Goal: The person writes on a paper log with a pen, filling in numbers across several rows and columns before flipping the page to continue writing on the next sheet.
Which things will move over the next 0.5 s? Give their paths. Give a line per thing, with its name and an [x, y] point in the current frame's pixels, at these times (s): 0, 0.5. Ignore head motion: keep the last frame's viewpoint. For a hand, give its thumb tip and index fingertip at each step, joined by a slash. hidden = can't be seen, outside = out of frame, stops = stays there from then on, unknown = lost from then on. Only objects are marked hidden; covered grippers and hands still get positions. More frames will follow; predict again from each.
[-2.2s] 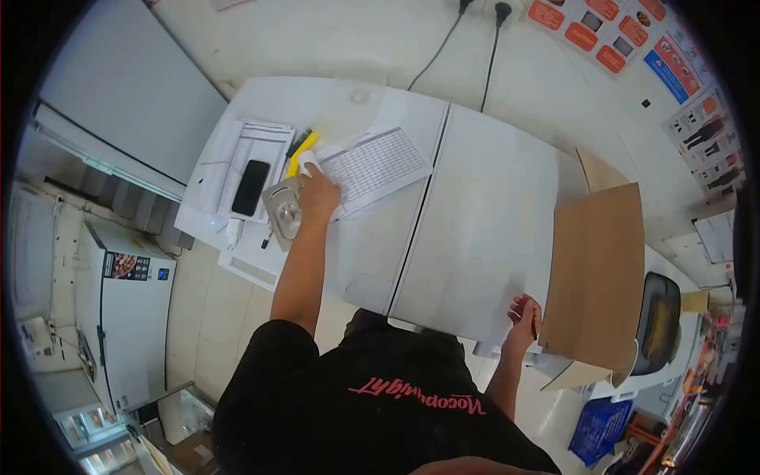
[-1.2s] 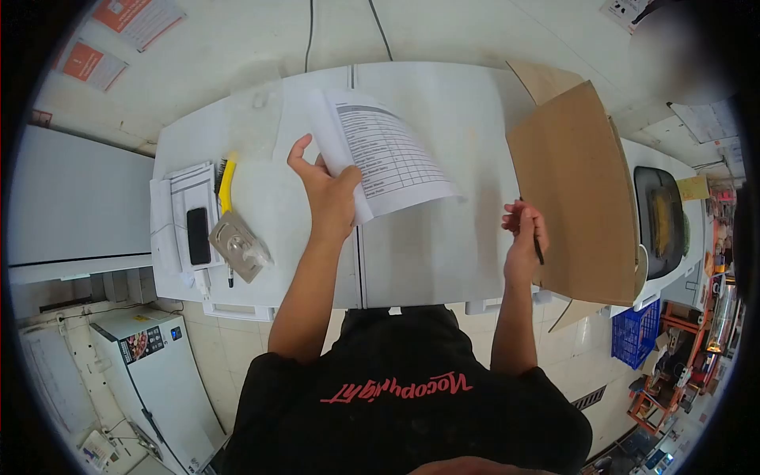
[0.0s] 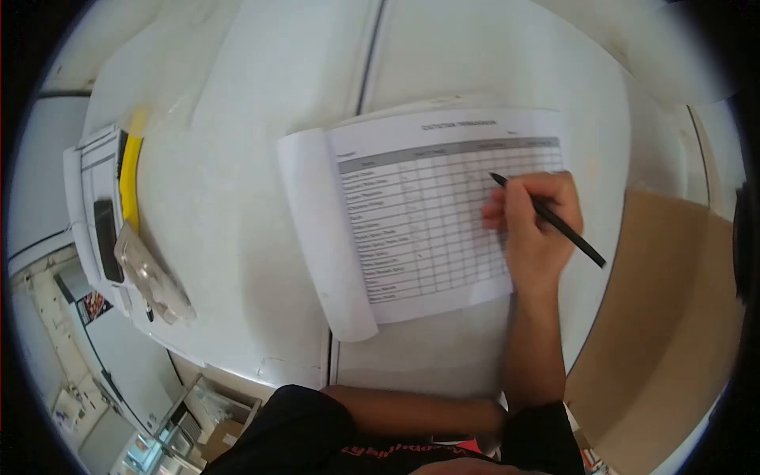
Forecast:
black pen: [547, 217] [549, 233]
right hand: [509, 182]/[516, 190] [515, 197]/[524, 204]

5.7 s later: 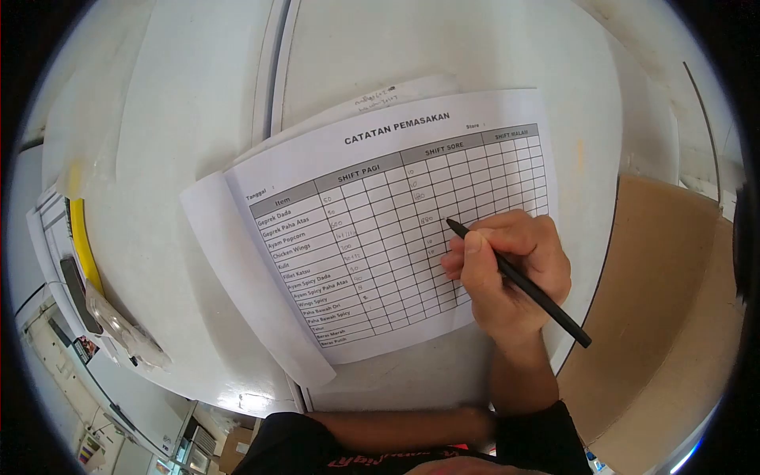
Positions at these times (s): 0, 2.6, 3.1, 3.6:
black pen: [517, 278] [537, 272] [591, 226] [578, 231]
right hand: [460, 240]/[480, 242] [489, 234]/[504, 238] [585, 183]/[569, 172] [567, 178]/[549, 169]

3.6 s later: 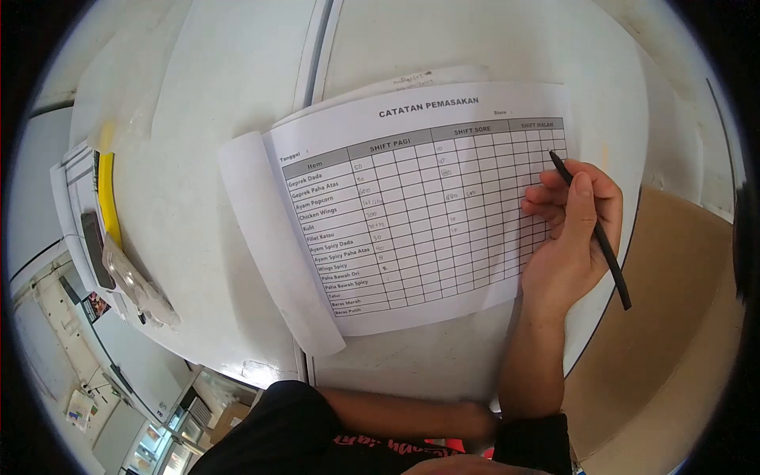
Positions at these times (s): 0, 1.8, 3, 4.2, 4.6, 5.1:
black pen: [596, 226] hidden [593, 222] hidden [595, 224] [536, 292]

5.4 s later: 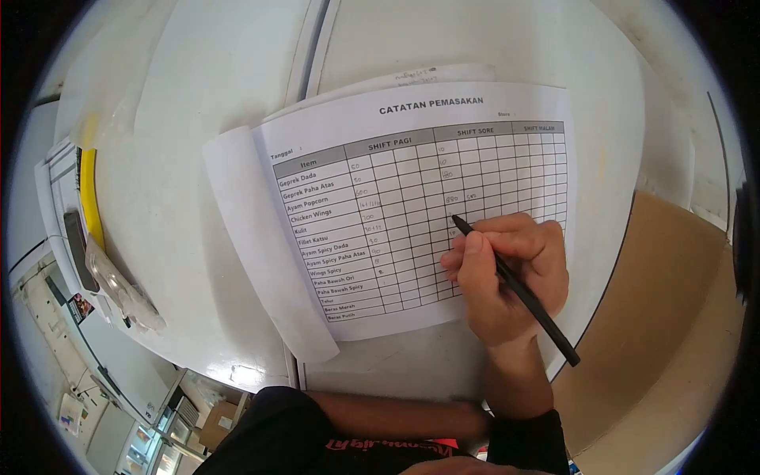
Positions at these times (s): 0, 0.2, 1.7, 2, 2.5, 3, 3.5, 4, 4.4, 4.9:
black pen: [515, 285] [516, 283] [517, 285] [513, 284] [518, 284] [513, 283] [523, 278] [536, 268] [537, 264] [542, 270]
left hand: [467, 454]/[480, 441] [466, 452]/[479, 441] [469, 451]/[469, 444] [465, 451]/[466, 444] [469, 450]/[469, 443] [470, 448]/[468, 442] [472, 442]/[470, 437] [471, 431]/[474, 424] [471, 425]/[475, 419] [461, 428]/[465, 423]
right hand: [459, 237]/[492, 238] [461, 236]/[491, 238] [464, 237]/[490, 242] [460, 234]/[483, 241] [465, 236]/[489, 242] [460, 234]/[486, 237] [484, 230]/[498, 232] [503, 217]/[504, 219] [513, 212]/[508, 211] [518, 220]/[516, 217]

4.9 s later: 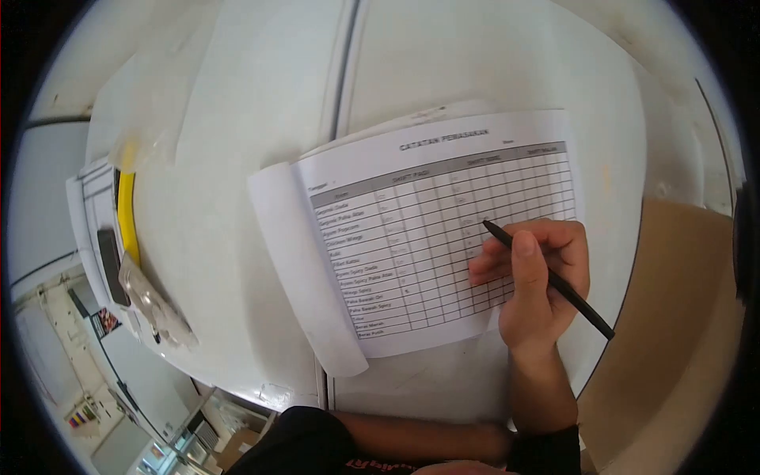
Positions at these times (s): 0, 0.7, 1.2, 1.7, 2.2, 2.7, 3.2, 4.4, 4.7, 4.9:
black pen: [550, 277] [532, 277] [534, 268] [528, 271] [545, 309] [430, 365] [479, 343] [528, 319] stops
left hand: [487, 452]/[492, 446] [483, 461]/[496, 453] [479, 461]/[491, 454] [487, 458]/[491, 454] [492, 459]/[495, 454] [502, 464]/[503, 459] [497, 468]/[497, 463] [487, 470]/[487, 465] stops
right hand: [524, 233]/[523, 231] [488, 230]/[502, 232] [485, 227]/[502, 232] [488, 229]/[496, 233] [506, 271]/[524, 265] [379, 344]/[397, 334] [434, 314]/[457, 301] [490, 281]/[509, 280] stops

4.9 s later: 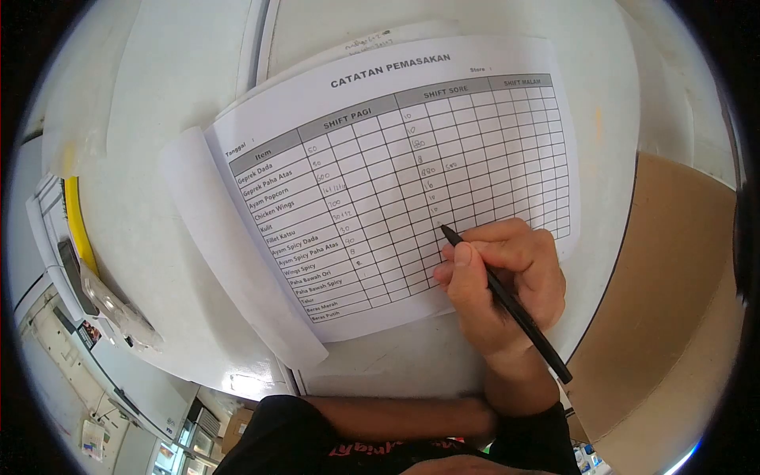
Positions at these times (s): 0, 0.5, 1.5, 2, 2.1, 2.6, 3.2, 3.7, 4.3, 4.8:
black pen: [506, 298] [506, 300] [509, 298] [507, 298] [507, 297] [507, 298] [508, 297] [504, 305] [500, 313] [449, 300]
right hand: [461, 248]/[481, 248] [462, 250]/[481, 249] [458, 251]/[480, 249] [455, 252]/[481, 250] [454, 249]/[480, 250] [452, 251]/[478, 249] [455, 249]/[477, 248] [464, 248]/[484, 249] [459, 261]/[468, 256] [442, 282]/[445, 262]

